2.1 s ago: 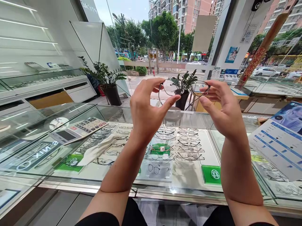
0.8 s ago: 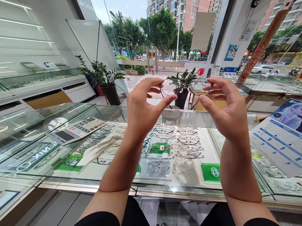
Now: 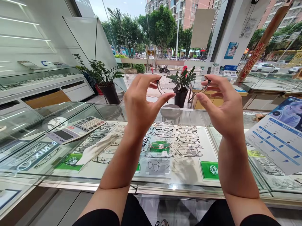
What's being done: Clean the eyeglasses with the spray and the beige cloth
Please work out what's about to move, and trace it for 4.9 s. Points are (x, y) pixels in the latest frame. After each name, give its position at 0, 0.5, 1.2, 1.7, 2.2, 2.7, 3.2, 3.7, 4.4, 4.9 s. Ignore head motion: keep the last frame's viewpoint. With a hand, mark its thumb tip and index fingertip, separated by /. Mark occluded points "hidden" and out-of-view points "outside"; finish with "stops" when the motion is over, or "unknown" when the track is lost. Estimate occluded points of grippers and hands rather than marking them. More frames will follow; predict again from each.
thin metal-framed eyeglasses: (183, 84) (181, 85) (182, 79) (177, 78) (176, 80) (175, 80) (175, 82) (180, 89) (184, 98) (185, 99)
left hand: (177, 96)/(163, 80) (179, 96)/(162, 82) (172, 89)/(158, 73) (171, 91)/(155, 67) (171, 93)/(152, 71) (172, 95)/(150, 71) (174, 96)/(157, 72) (181, 99)/(173, 74) (186, 103)/(180, 80) (186, 103)/(177, 77)
right hand: (198, 95)/(202, 76) (197, 95)/(198, 79) (195, 93)/(202, 69) (186, 97)/(196, 72) (198, 89)/(195, 75) (207, 84)/(199, 79) (209, 82)/(200, 82) (193, 90)/(191, 89) (187, 99)/(188, 101) (186, 99)/(187, 101)

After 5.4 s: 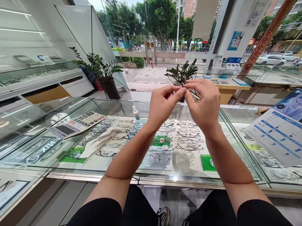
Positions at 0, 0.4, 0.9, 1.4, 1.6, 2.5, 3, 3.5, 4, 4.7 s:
thin metal-framed eyeglasses: (185, 92) (181, 84) (167, 113) (168, 125) (168, 126) (168, 128) (169, 124) (169, 125) (172, 118) (176, 117)
left hand: (192, 89)/(186, 93) (183, 88)/(178, 91) (161, 118)/(161, 119) (162, 131)/(163, 132) (162, 132)/(162, 134) (163, 134)/(163, 135) (165, 127)/(165, 126) (164, 127)/(165, 128) (167, 120)/(165, 121) (176, 122)/(174, 121)
right hand: (183, 90)/(180, 90) (184, 93)/(181, 95) (198, 110)/(210, 118) (197, 115)/(207, 120) (195, 115)/(205, 121) (192, 117)/(202, 123) (192, 117)/(202, 123) (191, 117)/(201, 123) (189, 118)/(200, 123) (176, 122)/(179, 123)

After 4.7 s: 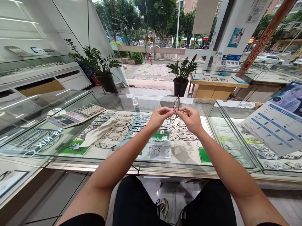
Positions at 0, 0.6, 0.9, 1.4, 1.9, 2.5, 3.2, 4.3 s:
thin metal-framed eyeglasses: (176, 108) (176, 105) (176, 109) (177, 106) (171, 106) (174, 108) (187, 105) (181, 105)
small spray bottle: (136, 105) (136, 105) (136, 105) (136, 105) (136, 105) (136, 105) (136, 105) (164, 109)
left hand: (175, 112)/(173, 112) (173, 109)/(171, 111) (176, 111)/(175, 114) (177, 112)/(174, 114) (171, 106)/(168, 108) (175, 111)/(174, 114) (149, 109)/(143, 105) (169, 110)/(169, 108)
right hand: (175, 112)/(178, 114) (191, 102)/(190, 105) (181, 108)/(192, 99) (187, 112)/(189, 101) (188, 113)/(185, 104) (171, 117)/(170, 114) (184, 107)/(183, 107) (177, 111)/(176, 112)

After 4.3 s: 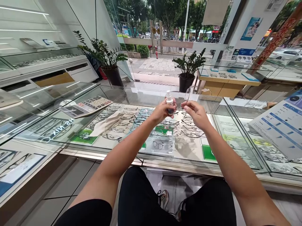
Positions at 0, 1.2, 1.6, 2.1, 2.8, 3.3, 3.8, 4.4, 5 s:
thin metal-framed eyeglasses: (187, 100) (183, 105) (186, 100) (187, 100) (189, 100) (188, 100) (189, 100) (189, 100) (202, 92)
small spray bottle: (169, 104) (169, 108) (171, 112) (169, 107) (127, 98) (127, 99) stops
beige cleaning cloth: (106, 123) (106, 123) (106, 123) (106, 123) (106, 123) (106, 123) (106, 123) (103, 117) (160, 103)
left hand: (175, 105)/(174, 103) (174, 100)/(169, 112) (180, 108)/(171, 117) (174, 102)/(170, 111) (132, 101)/(130, 98) (131, 104)/(129, 100) (124, 102)/(114, 91) (108, 111)/(105, 113) (159, 88)/(158, 91)
right hand: (184, 107)/(182, 107) (179, 115)/(175, 118) (184, 106)/(180, 107) (184, 106)/(179, 106) (185, 107)/(182, 106) (184, 107)/(181, 107) (186, 107)/(183, 106) (185, 108)/(182, 106) (197, 100)/(192, 98)

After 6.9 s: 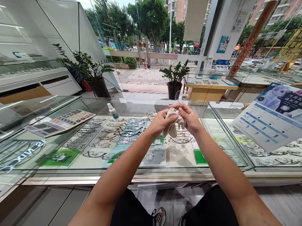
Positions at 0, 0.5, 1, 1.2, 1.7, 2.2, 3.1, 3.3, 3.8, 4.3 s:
thin metal-framed eyeglasses: (178, 104) (180, 103) (179, 103) (179, 103) (179, 104) (177, 105) (178, 106) (178, 106) (178, 106) (172, 108)
beige cleaning cloth: (172, 122) (176, 118) (175, 120) (175, 119) (176, 120) (173, 123) (176, 120) (174, 124) (170, 117) (163, 114)
left hand: (181, 116)/(179, 116) (185, 118)/(180, 115) (184, 118)/(177, 120) (184, 118)/(179, 117) (183, 117)/(180, 112) (176, 109)/(177, 113) (183, 118)/(181, 113) (178, 110)/(179, 112) (168, 102)/(171, 112) (160, 96)/(166, 102)
right hand: (179, 108)/(174, 108) (181, 106)/(175, 108) (180, 106)/(175, 108) (180, 107)/(174, 108) (179, 108)/(177, 108) (179, 108)/(174, 110) (179, 108)/(177, 109) (178, 109)/(175, 110) (182, 106)/(181, 110) (174, 113)/(174, 117)

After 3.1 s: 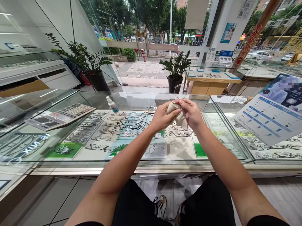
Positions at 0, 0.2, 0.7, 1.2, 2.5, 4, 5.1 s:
thin metal-framed eyeglasses: (178, 99) (178, 98) (178, 99) (172, 100) (172, 104) stops
beige cleaning cloth: (176, 113) (174, 117) (170, 110) (162, 107) (167, 108) (168, 106) (167, 109)
left hand: (183, 111)/(181, 106) (178, 103)/(179, 105) (168, 95)/(171, 105) (159, 88)/(166, 95) (171, 99)/(167, 100) (173, 102)/(169, 100) (168, 97)/(167, 105)
right hand: (179, 100)/(177, 102) (178, 102)/(175, 103) (182, 99)/(181, 103) (174, 106)/(174, 111) (172, 107)/(173, 111) (172, 107)/(171, 111) (171, 109)/(171, 114)

